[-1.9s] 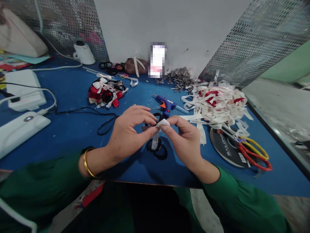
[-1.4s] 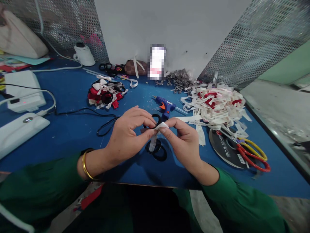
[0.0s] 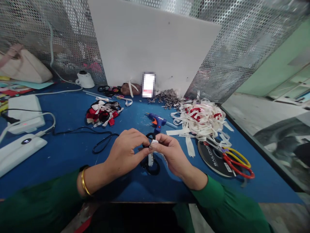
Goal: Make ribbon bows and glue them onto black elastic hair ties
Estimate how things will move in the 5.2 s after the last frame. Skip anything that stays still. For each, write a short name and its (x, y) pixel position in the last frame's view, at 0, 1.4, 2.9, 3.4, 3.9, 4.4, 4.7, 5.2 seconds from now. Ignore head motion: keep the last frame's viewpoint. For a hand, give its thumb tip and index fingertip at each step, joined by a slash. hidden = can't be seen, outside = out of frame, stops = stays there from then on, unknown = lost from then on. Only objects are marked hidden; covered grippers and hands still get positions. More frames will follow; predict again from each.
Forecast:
white ribbon bow on black hair tie: (153, 145) (149, 96) (152, 100) (155, 104) (156, 102) stops
left hand: (153, 148)/(149, 149) (151, 95)/(146, 103) (152, 101)/(148, 106) (156, 109)/(151, 109) (155, 104)/(152, 103) (157, 105)/(153, 106) (155, 105)/(151, 110) (152, 96)/(153, 106)
right hand: (150, 144)/(155, 146) (157, 93)/(155, 102) (155, 97)/(156, 110) (154, 97)/(156, 104) (157, 95)/(160, 101) (156, 95)/(160, 103) (155, 97)/(158, 104) (158, 93)/(161, 103)

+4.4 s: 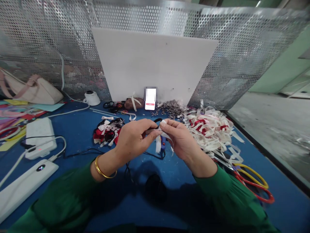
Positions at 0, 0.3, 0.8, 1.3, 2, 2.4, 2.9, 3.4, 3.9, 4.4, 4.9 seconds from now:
left hand: (161, 132)/(157, 131) (158, 131)/(155, 135) (155, 125)/(157, 132) (158, 132)/(154, 138) (160, 132)/(154, 137) (150, 119)/(157, 129) (156, 132)/(154, 137) (157, 132)/(153, 138) (159, 128)/(156, 135) (158, 128)/(154, 136) (155, 125)/(152, 130)
right hand: (159, 124)/(163, 128) (159, 125)/(161, 130) (160, 122)/(164, 129) (158, 124)/(162, 131) (158, 125)/(161, 132) (162, 119)/(162, 127) (158, 123)/(162, 132) (157, 123)/(162, 131) (160, 121)/(163, 129) (163, 117)/(160, 130) (150, 130)/(154, 144)

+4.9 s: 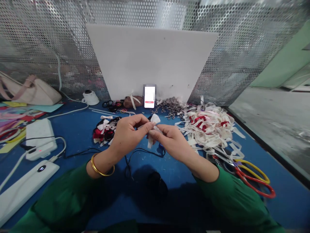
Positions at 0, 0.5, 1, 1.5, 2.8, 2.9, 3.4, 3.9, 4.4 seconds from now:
white ribbon bow on black hair tie: (154, 125) (153, 125) (155, 123) (155, 124) (157, 127) (157, 126) (159, 126) (158, 129) (160, 127)
left hand: (154, 123)/(151, 129) (154, 122)/(148, 131) (155, 120)/(152, 125) (153, 123)/(153, 125) (159, 126)/(153, 133) (159, 125)/(154, 133) (159, 125)/(157, 131) (160, 130)/(155, 135) (154, 119)/(156, 131)
right hand: (148, 129)/(153, 142) (151, 130)/(159, 142) (151, 127)/(157, 140) (151, 129)/(155, 142) (158, 126)/(156, 131) (159, 124)/(156, 130) (158, 122)/(156, 127) (158, 125)/(154, 129) (158, 121)/(158, 129)

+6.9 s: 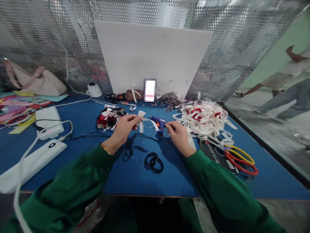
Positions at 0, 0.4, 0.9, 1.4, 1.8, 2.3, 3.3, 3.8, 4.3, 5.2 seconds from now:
white ribbon bow on black hair tie: (142, 117) (143, 119) (141, 119) (113, 109) (115, 110) (109, 111) stops
white ribbon bow: hidden hidden hidden hidden hidden hidden hidden hidden (185, 102) (150, 126)
left hand: (143, 117)/(141, 121) (141, 114)/(142, 121) (143, 119)/(141, 121) (112, 110)/(109, 108) (116, 115)/(112, 112) (114, 107)/(111, 109) (144, 130)/(139, 133) (147, 135)/(148, 136) (150, 137)/(150, 137) (155, 130)/(151, 130)
right hand: (167, 125)/(165, 127) (164, 129)/(162, 131) (163, 129)/(162, 131) (163, 130)/(162, 132) (163, 129)/(162, 132) (162, 129)/(162, 133) (169, 120)/(168, 124) (189, 102)/(189, 103) (186, 104)/(187, 104) (153, 132)/(155, 135)

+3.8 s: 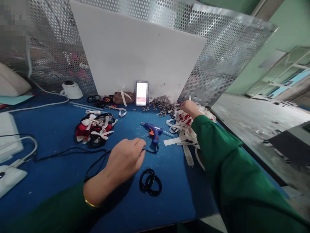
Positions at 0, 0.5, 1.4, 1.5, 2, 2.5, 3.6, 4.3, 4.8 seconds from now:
white ribbon bow: hidden (178, 107) (147, 140) (144, 141) (143, 140) (140, 149) (137, 148) (133, 144) (128, 140)
black elastic hair tie: (147, 180) (147, 180) (147, 180) (147, 180) (150, 178) (153, 160) (151, 148) (149, 141) (142, 136)
blue hot glue gun: (154, 131) (154, 131) (154, 131) (154, 131) (154, 131) (154, 131) (157, 133) (179, 128) (171, 146)
left hand: (142, 150)/(143, 150) (146, 152)/(145, 151) (153, 145)/(148, 145) (149, 144)/(145, 142) (148, 144)/(144, 144) (149, 152)/(147, 149) (154, 149)/(150, 147) (150, 144)/(149, 141) (148, 141)/(145, 136)
right hand: (182, 108)/(182, 108) (179, 109)/(179, 109) (151, 149)/(152, 151) (153, 149)/(155, 152) (151, 172)/(153, 171) (156, 151)/(160, 154) (160, 136)/(159, 137) (173, 136)/(169, 134) (160, 154)/(161, 153)

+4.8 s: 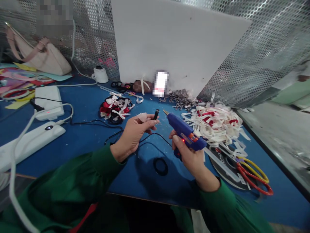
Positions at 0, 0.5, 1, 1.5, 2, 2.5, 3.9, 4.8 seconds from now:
blue hot glue gun: (184, 131) (176, 137) stops
right hand: (172, 135)/(172, 136) (165, 141)/(171, 144) (164, 141)/(170, 144) (164, 140)/(170, 144) (164, 140)/(172, 145) (164, 141)/(171, 145) (163, 142)/(171, 146) (165, 140)/(168, 141)

